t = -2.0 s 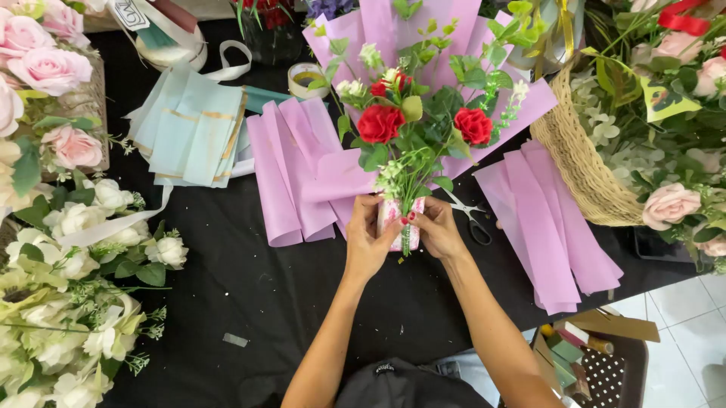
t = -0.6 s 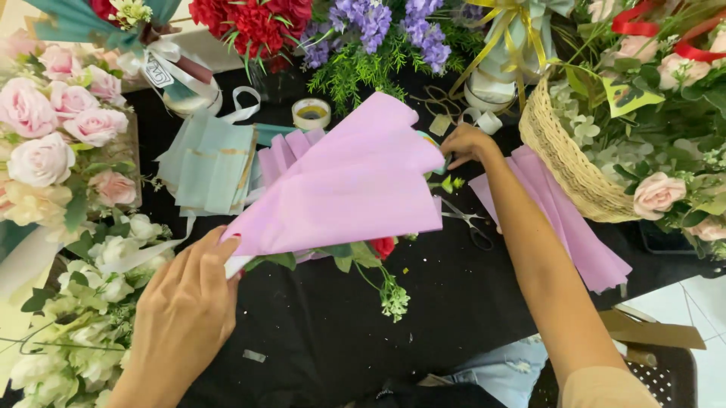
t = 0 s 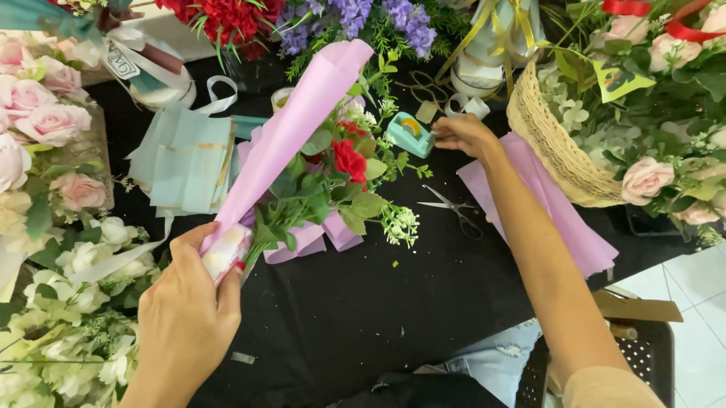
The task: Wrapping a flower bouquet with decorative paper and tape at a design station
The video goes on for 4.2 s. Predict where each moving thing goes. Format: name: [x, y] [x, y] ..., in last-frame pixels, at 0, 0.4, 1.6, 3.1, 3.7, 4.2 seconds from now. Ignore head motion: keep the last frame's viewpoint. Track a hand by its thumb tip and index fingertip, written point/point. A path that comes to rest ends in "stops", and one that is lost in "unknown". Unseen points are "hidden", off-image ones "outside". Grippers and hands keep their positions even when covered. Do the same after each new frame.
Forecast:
red rose bouquet in lilac wrapping paper: [306, 170] [320, 168] [374, 184] [308, 113] [307, 104] [309, 97]
left hand: [233, 272]/[209, 234] [256, 261]/[237, 229] [287, 253]/[275, 218] [251, 198]/[248, 192] [245, 191]/[245, 189] [249, 186]/[251, 163]
right hand: [434, 128]/[436, 129] [433, 149]/[436, 150] [301, 212]/[254, 166] [263, 172]/[284, 109] [267, 168]/[295, 99] [268, 159]/[303, 87]

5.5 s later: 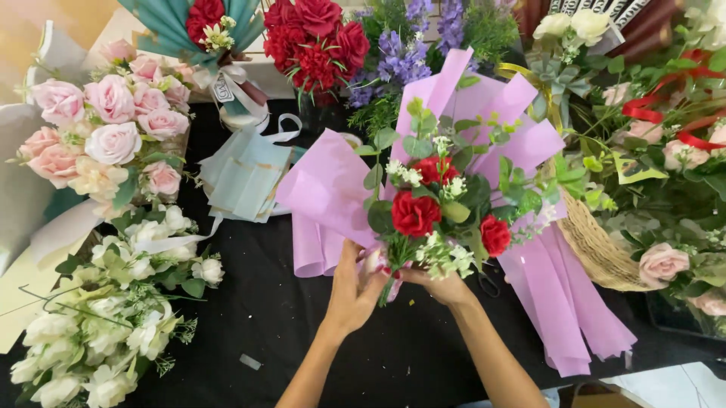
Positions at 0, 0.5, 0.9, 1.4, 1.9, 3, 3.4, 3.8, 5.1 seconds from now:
red rose bouquet in lilac wrapping paper: [437, 193] [434, 208] [441, 211] [427, 214] [438, 300] [434, 146] [415, 152] [383, 145] [367, 190]
left hand: [392, 268]/[369, 220] [371, 246]/[386, 260] [377, 252]/[389, 248] [383, 261]/[392, 229] [360, 340]/[382, 312] [422, 255]/[395, 207] [407, 247]/[388, 219] [380, 239]/[349, 208] [338, 239]/[317, 219]
right hand: [390, 277]/[393, 248] [397, 288]/[397, 265] [400, 293]/[402, 267] [416, 302]/[422, 267] [478, 379]/[469, 336] [417, 241]/[425, 202] [402, 245]/[414, 205] [408, 228]/[435, 212] [437, 191]/[452, 186]

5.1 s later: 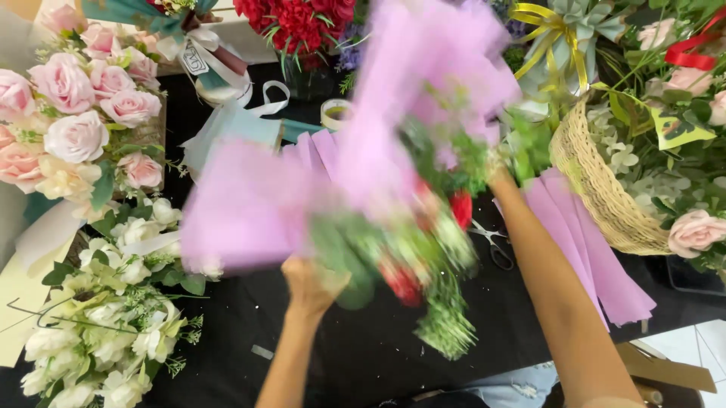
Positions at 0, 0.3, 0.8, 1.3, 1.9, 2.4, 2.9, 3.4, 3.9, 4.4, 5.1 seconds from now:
red rose bouquet in lilac wrapping paper: [374, 187] [429, 301] [449, 316] [458, 328] [457, 345] [399, 167] [454, 187] [364, 222] [339, 235] [376, 181] [440, 189]
left hand: [346, 246]/[320, 227] [329, 265]/[342, 281] [343, 276]/[362, 293] [361, 293]/[382, 312] [360, 305]/[379, 331] [348, 244]/[318, 228] [411, 284]/[387, 244] [255, 263]/[285, 249] [233, 281]/[251, 274] [389, 288]/[353, 275] [397, 255]/[394, 224]
right hand: [449, 169]/[465, 160] [454, 158]/[472, 149] [469, 175]/[473, 172] [423, 210]/[385, 162] [377, 258]/[341, 184] [555, 22]/[530, 16] [443, 252]/[449, 226] [454, 175]/[477, 155] [453, 173]/[463, 169] [415, 302]/[400, 237] [424, 281]/[423, 255]

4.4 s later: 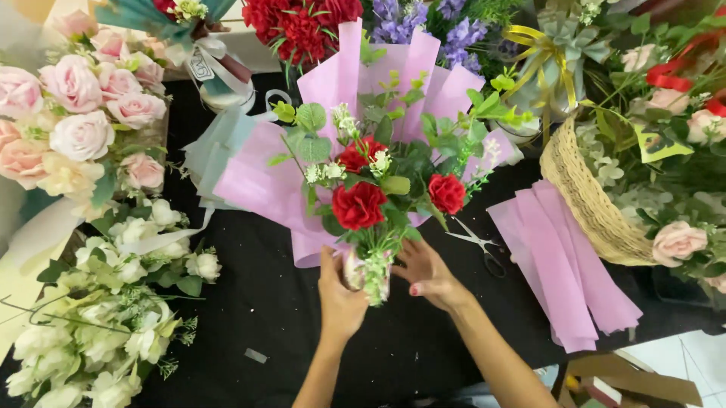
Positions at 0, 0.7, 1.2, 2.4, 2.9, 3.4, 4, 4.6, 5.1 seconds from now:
red rose bouquet in lilac wrapping paper: [374, 176] [435, 188] [439, 209] [446, 205] [459, 214] [445, 248] [440, 263] [429, 280] [429, 248]
left hand: [384, 278]/[350, 264] [392, 248]/[390, 219] [382, 261]/[383, 243] [315, 260]/[336, 200] [328, 240]/[344, 211] [356, 284]/[341, 242] [428, 204]/[425, 182] [446, 204]/[425, 217] [332, 184]/[329, 128]
right hand: [410, 291]/[396, 230] [418, 279]/[417, 254] [417, 290]/[425, 268] [439, 284]/[442, 244] [475, 303]/[468, 271] [501, 322]/[489, 298] [475, 335]/[420, 331] [466, 331]/[413, 316] [461, 339]/[420, 325]

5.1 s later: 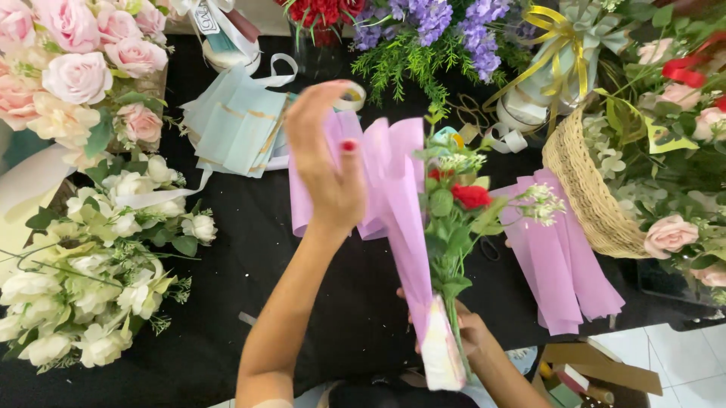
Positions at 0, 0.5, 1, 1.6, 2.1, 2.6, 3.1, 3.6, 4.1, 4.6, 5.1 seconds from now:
red rose bouquet in lilac wrapping paper: [431, 227] [457, 201] [453, 196] [461, 199] [432, 170] [411, 133] [413, 141] [423, 146] [419, 149] [434, 154] [411, 149]
left hand: [350, 145]/[349, 87] [400, 252]/[404, 242] [401, 232]/[402, 224] [391, 234]/[407, 224] [412, 269]/[409, 236] [414, 227]/[401, 199] [426, 237]/[412, 205] [422, 239]/[409, 222] [416, 241]/[411, 216] [428, 238]/[421, 214] [417, 238]/[403, 202]
right hand: [457, 318]/[416, 301] [424, 289]/[430, 270] [412, 276]/[422, 248] [424, 281]/[436, 243] [419, 260]/[424, 228] [422, 201]/[424, 179] [455, 187]/[450, 178] [536, 143]/[523, 148] [499, 208]/[502, 183] [420, 232]/[448, 200] [425, 234]/[445, 211]

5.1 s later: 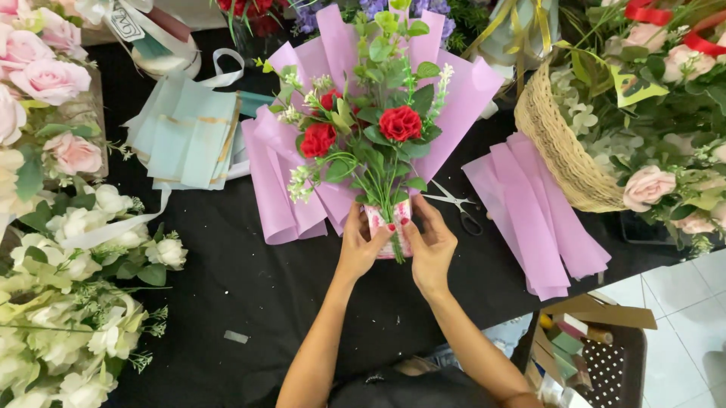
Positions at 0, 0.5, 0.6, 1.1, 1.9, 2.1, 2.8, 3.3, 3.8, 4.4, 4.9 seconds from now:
red rose bouquet in lilac wrapping paper: [374, 134] [377, 135] [378, 136] [390, 135] [384, 131] [381, 181] [369, 229] [369, 226] [374, 228] [426, 178] [437, 136]
left hand: [393, 227]/[375, 191] [397, 231]/[378, 195] [398, 231]/[379, 196] [402, 234]/[384, 204] [392, 234]/[381, 203] [390, 271]/[378, 246] [368, 265]/[368, 249] [379, 275]/[362, 232] [344, 303]/[327, 283] [392, 272]/[369, 225] [385, 235]/[347, 183]
right hand: [400, 223]/[416, 196] [404, 224]/[414, 200] [406, 224]/[414, 200] [408, 226]/[418, 195] [415, 231]/[445, 185] [414, 275]/[414, 229] [380, 272]/[380, 262] [387, 263]/[384, 250] [437, 266]/[439, 260] [414, 271]/[433, 224] [408, 239]/[414, 221]

